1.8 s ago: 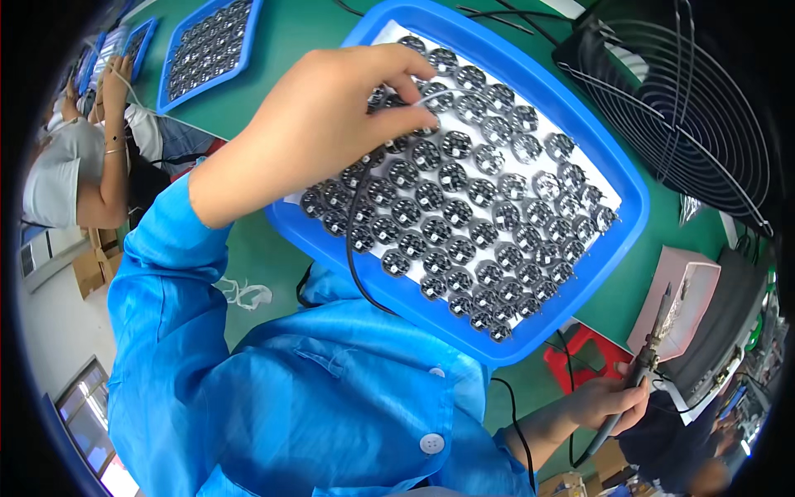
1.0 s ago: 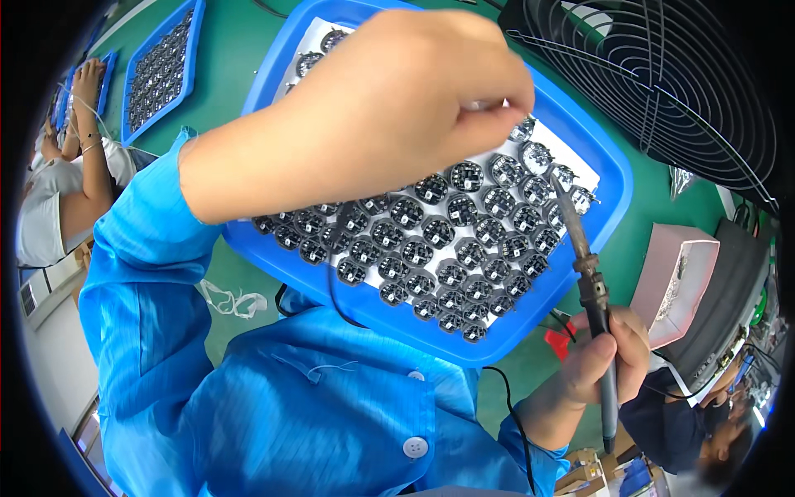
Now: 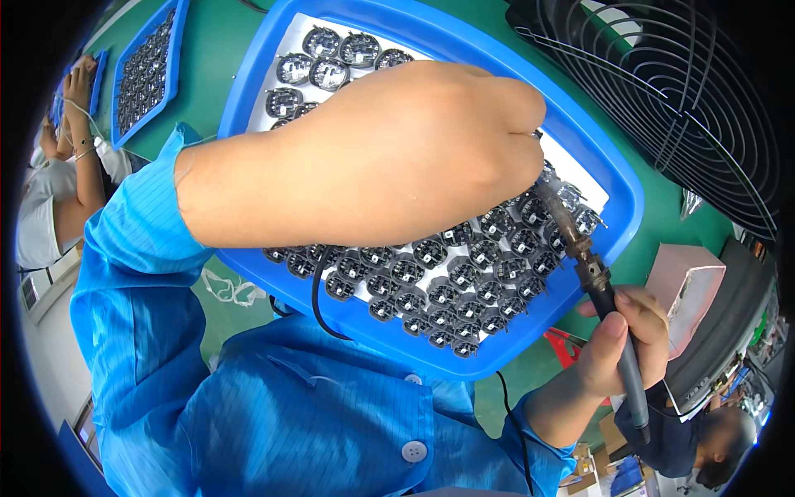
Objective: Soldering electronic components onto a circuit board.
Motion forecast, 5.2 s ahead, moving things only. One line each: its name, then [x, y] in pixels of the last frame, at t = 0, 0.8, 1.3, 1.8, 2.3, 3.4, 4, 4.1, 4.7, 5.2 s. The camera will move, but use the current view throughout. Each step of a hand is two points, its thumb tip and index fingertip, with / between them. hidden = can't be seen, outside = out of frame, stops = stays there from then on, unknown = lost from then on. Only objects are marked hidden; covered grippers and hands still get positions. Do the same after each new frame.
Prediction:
soldering iron: [595, 278] [594, 274] [589, 276] [595, 270] [583, 335] [552, 293] [553, 298] [554, 298] [611, 309] [599, 272]
left hand: [478, 167]/[520, 157] [469, 156]/[512, 147] [480, 162]/[507, 154] [475, 169]/[499, 156] [432, 181]/[458, 167] [437, 197]/[480, 179] [435, 171]/[483, 159] [435, 160]/[486, 151] [444, 154]/[491, 143] [459, 151]/[506, 143]
right hand: [609, 310]/[624, 298] [596, 317]/[617, 302] [595, 318]/[615, 297] [598, 313]/[616, 296] [588, 394]/[612, 349] [563, 335]/[586, 313] [558, 339]/[583, 320] [561, 337]/[587, 319] [626, 366]/[637, 326] [615, 315]/[629, 297]

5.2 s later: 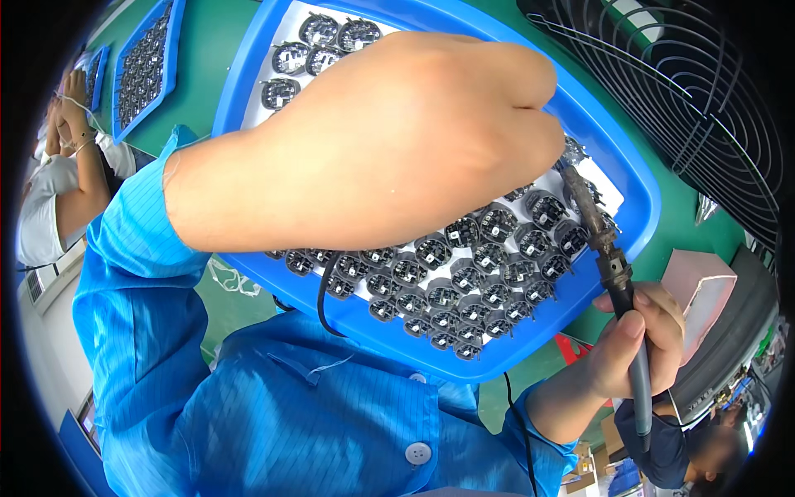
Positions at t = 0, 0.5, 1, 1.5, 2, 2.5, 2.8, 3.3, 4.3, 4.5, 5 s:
soldering iron: [614, 271] [578, 311] [565, 298] [645, 375] [640, 411] [641, 395] [629, 395] [630, 384] [639, 396] [636, 393] [583, 376]
solder wire: hidden hidden hidden [459, 156] [399, 158] [375, 206] [355, 186] [359, 177] [354, 174] [351, 176] [385, 180]
left hand: [476, 140]/[526, 133] [403, 175]/[458, 165] [410, 186]/[461, 168] [368, 150]/[422, 142] [329, 172]/[384, 156] [327, 217]/[348, 200] [319, 192]/[340, 170] [318, 186]/[337, 168] [308, 187]/[314, 167] [310, 190]/[317, 170] [352, 179]/[372, 168]
right hand: [629, 316]/[642, 298] [573, 363]/[608, 344] [566, 338]/[596, 323] [625, 420]/[641, 396] [624, 438]/[636, 412] [640, 407]/[640, 395] [639, 415]/[639, 379] [638, 391]/[633, 381] [636, 405]/[635, 402] [634, 399]/[630, 398] [598, 435]/[610, 386]

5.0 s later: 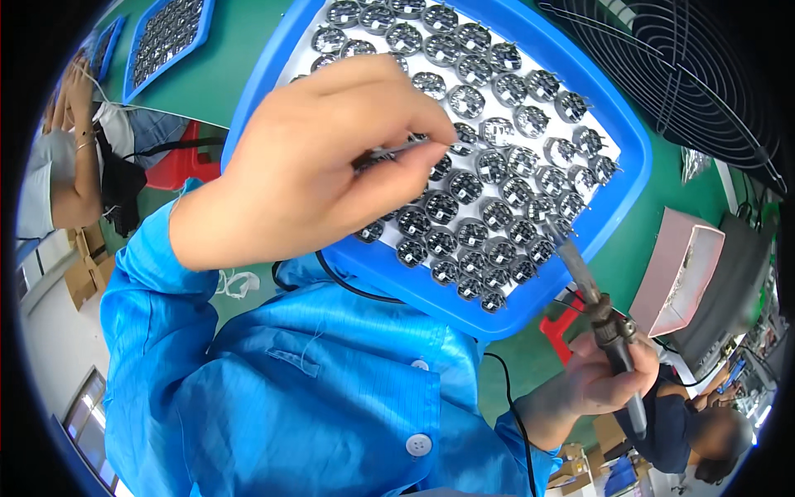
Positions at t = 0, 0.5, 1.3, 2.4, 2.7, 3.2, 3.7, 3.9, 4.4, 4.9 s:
soldering iron: [611, 332] [590, 271] [587, 256] [592, 251] [593, 247] [599, 250] [585, 308] [563, 297] [558, 290] [558, 283]
solder wire: [452, 147] [514, 155] hidden hidden hidden hidden hidden hidden hidden hidden
left hand: [418, 147]/[444, 134] [477, 153]/[499, 141] [470, 165]/[498, 156] [459, 160]/[498, 149] [457, 173]/[501, 154] [458, 179]/[497, 162] [439, 174]/[475, 167] [441, 192]/[477, 184] [442, 202]/[490, 185] [448, 201]/[496, 180]
right hand: [636, 382]/[636, 336] [593, 301]/[614, 286] [587, 287]/[611, 270] [601, 281]/[617, 263] [607, 280]/[619, 260] [619, 277]/[626, 254] [595, 348]/[613, 322] [566, 332]/[587, 313] [559, 320]/[579, 305] [559, 320]/[576, 299]

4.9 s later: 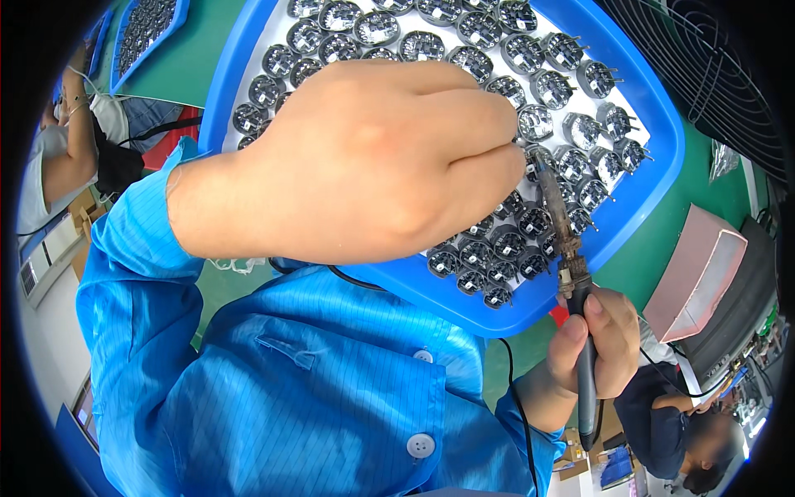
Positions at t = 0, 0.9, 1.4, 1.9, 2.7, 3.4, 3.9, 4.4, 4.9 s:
soldering iron: [574, 276] [569, 279] [572, 280] [579, 293] [583, 302] [552, 309] [558, 310] [573, 300] [648, 360]
left hand: [447, 172]/[505, 149] [442, 172]/[508, 142] [447, 122]/[519, 129] [447, 129]/[517, 137] [453, 121]/[506, 127] [428, 192]/[479, 190] [432, 208]/[487, 196] [423, 216]/[477, 197] [404, 222]/[420, 214]
right hand: [571, 319]/[593, 296] [567, 322]/[587, 302] [563, 322]/[585, 305] [576, 335]/[592, 316] [579, 345]/[605, 315] [548, 348]/[573, 330] [556, 342]/[578, 322] [579, 335]/[600, 314] [645, 401]/[654, 375]

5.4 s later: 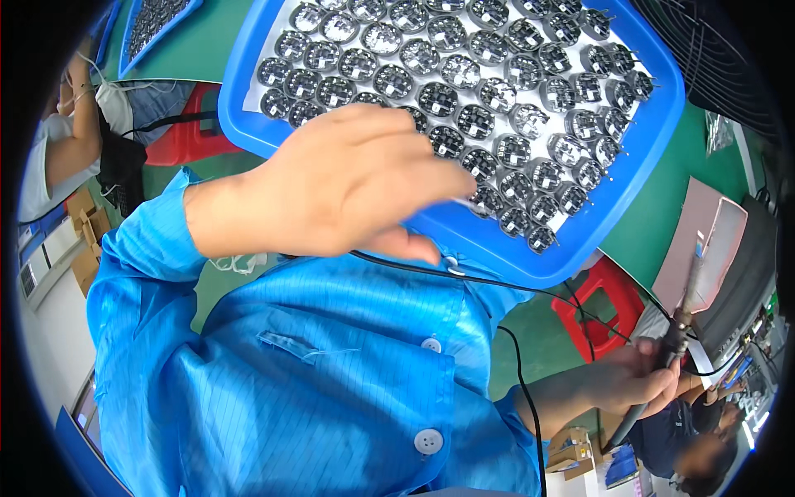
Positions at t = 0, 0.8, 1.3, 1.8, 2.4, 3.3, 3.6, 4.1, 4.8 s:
soldering iron: [673, 342] [580, 218] [590, 221] [613, 246] [638, 278] [605, 299] [618, 321] [560, 293] [554, 274]
solder wire: [470, 204] hidden hidden [445, 109] [483, 97] [518, 137] [545, 161] [500, 150] hidden
left hand: [420, 222]/[450, 190] [425, 129]/[451, 114] [431, 133]/[453, 122] [413, 105]/[433, 100] [436, 117]/[458, 97] [479, 138]/[493, 115] [498, 150]/[524, 131] [459, 139]/[481, 134] [468, 140]/[490, 136]
right hand: [666, 380]/[672, 357] [595, 249]/[616, 234] [610, 243]/[624, 228] [629, 273]/[643, 253] [652, 326]/[656, 292] [623, 358]/[637, 321] [626, 375]/[640, 339] [560, 328]/[583, 316] [556, 305]/[573, 295]

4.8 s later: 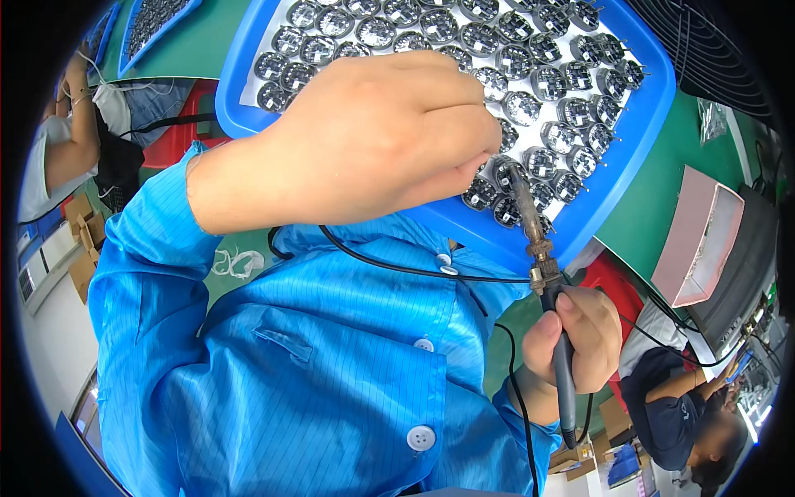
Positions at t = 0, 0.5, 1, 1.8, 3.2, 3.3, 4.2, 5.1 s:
soldering iron: [547, 277] [551, 279] [556, 273] [552, 303] [575, 309] [578, 307] [581, 316] [585, 275]
left hand: [461, 144]/[482, 139] [457, 154]/[481, 145] [451, 156]/[476, 146] [452, 190]/[474, 189] [481, 215]/[505, 207] [483, 214]/[510, 205] [475, 190]/[501, 186] [461, 184]/[488, 172]
right hand: [548, 308]/[565, 298] [559, 306]/[576, 295] [565, 308]/[584, 292] [558, 338]/[576, 321] [584, 343]/[599, 323] [584, 338]/[599, 320] [595, 351]/[607, 326] [597, 309]/[611, 292]

